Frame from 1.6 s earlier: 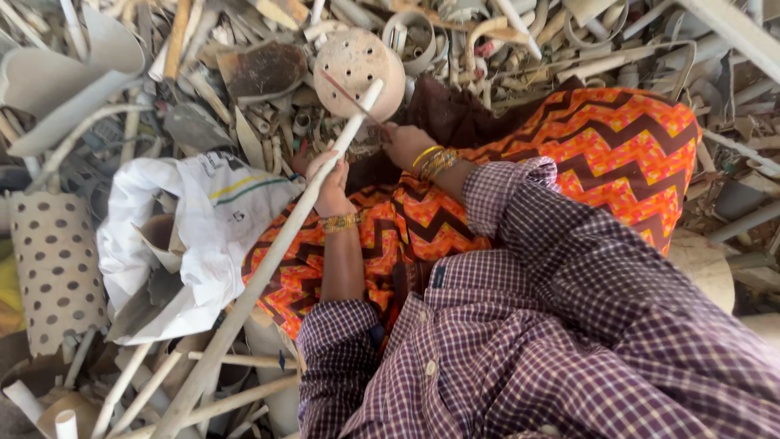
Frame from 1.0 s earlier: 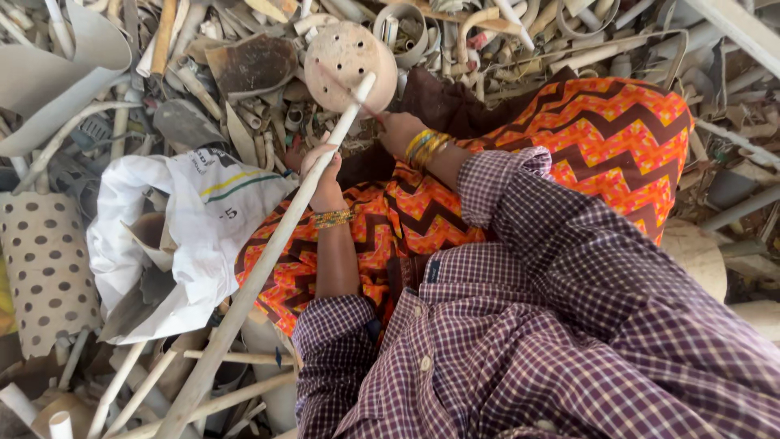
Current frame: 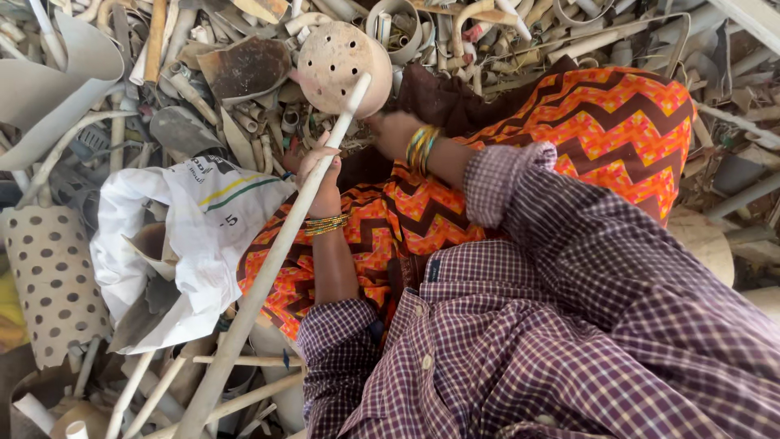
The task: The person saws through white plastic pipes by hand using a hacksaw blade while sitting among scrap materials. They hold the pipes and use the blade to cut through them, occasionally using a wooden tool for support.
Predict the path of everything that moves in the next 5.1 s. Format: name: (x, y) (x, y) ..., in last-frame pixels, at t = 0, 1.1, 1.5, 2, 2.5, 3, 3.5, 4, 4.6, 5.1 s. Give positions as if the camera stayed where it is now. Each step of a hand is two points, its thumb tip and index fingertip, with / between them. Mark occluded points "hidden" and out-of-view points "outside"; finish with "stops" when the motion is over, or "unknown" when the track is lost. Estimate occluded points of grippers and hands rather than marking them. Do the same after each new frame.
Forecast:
long white plastic pipe: (271, 265) (252, 259) (243, 266) (241, 284) (250, 273) (253, 261) (250, 266) (250, 266) (243, 278) (249, 271)
red hacksaw blade: (335, 102) (344, 96) (326, 121) (303, 154) (326, 100) (303, 129) (308, 139) (321, 118) (302, 131) (348, 100)
left hand: (337, 155)/(333, 152) (321, 155)/(316, 149) (303, 169)/(281, 156) (296, 185)/(291, 171) (296, 180)/(296, 172) (286, 182)/(291, 175) (279, 186)/(285, 184) (278, 187)/(287, 184) (285, 182)/(286, 178) (303, 180)/(298, 174)
right hand: (377, 134)/(381, 125) (375, 142)/(374, 139) (384, 127)/(384, 124) (357, 172)/(357, 162) (359, 138)/(363, 138) (353, 156)/(352, 147) (357, 157)/(361, 157) (355, 155)/(360, 155) (360, 156)/(361, 151) (374, 146)/(380, 144)

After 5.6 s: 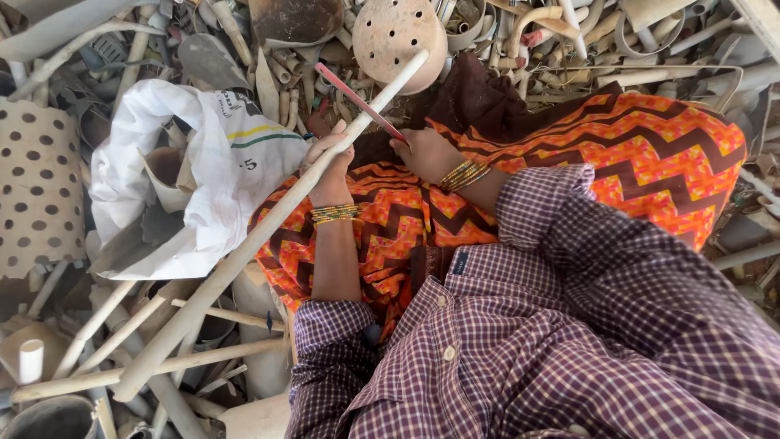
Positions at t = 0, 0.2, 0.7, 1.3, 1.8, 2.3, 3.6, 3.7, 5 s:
long white plastic pipe: (271, 224) (271, 229) (269, 239) (264, 235) (260, 238) (260, 235) (260, 238) (258, 234) (266, 229)
red hacksaw blade: (363, 106) (372, 88) (382, 84) (402, 85) (380, 89) (372, 96) (366, 101) (362, 99) (386, 91)
right hand: (400, 147)/(408, 150) (407, 128)/(416, 130) (403, 126)/(414, 128) (405, 116)/(409, 126) (391, 120)/(402, 141) (392, 127)/(405, 149) (398, 138)/(400, 133) (400, 135)/(406, 134) (408, 143)/(412, 121)

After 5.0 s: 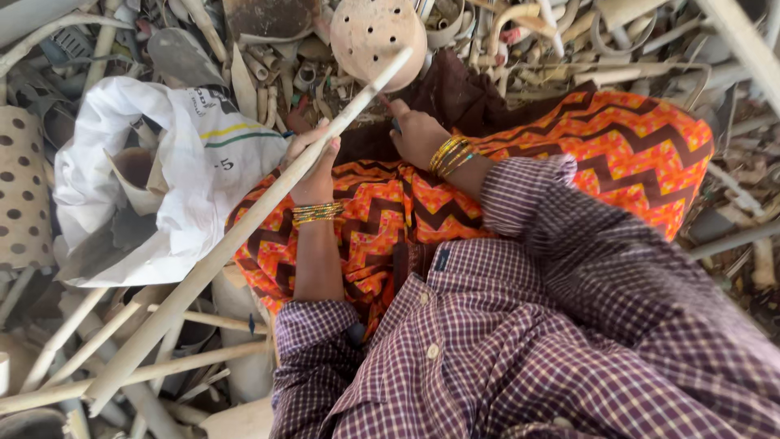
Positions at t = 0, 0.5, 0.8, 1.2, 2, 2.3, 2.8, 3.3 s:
long white plastic pipe: (246, 228) (243, 235) (236, 206) (275, 200) (275, 219) (282, 219) (282, 223) (289, 221)
red hacksaw blade: (368, 85) (368, 77) (384, 68) (345, 87) (359, 67) (360, 66) (354, 72) (342, 97)
left hand: (336, 139)/(327, 132) (333, 144)/(321, 131) (297, 134)/(301, 124) (317, 132)/(317, 122) (335, 142)/(327, 130) (342, 147)/(333, 134) (346, 152)/(341, 141) (353, 154)/(350, 148)
right hand: (392, 138)/(395, 116) (395, 134)/(400, 114) (405, 130)/(414, 112) (383, 150)/(384, 129) (389, 137)/(393, 116) (392, 138)/(395, 114) (392, 138)/(395, 119) (396, 146)/(398, 130)

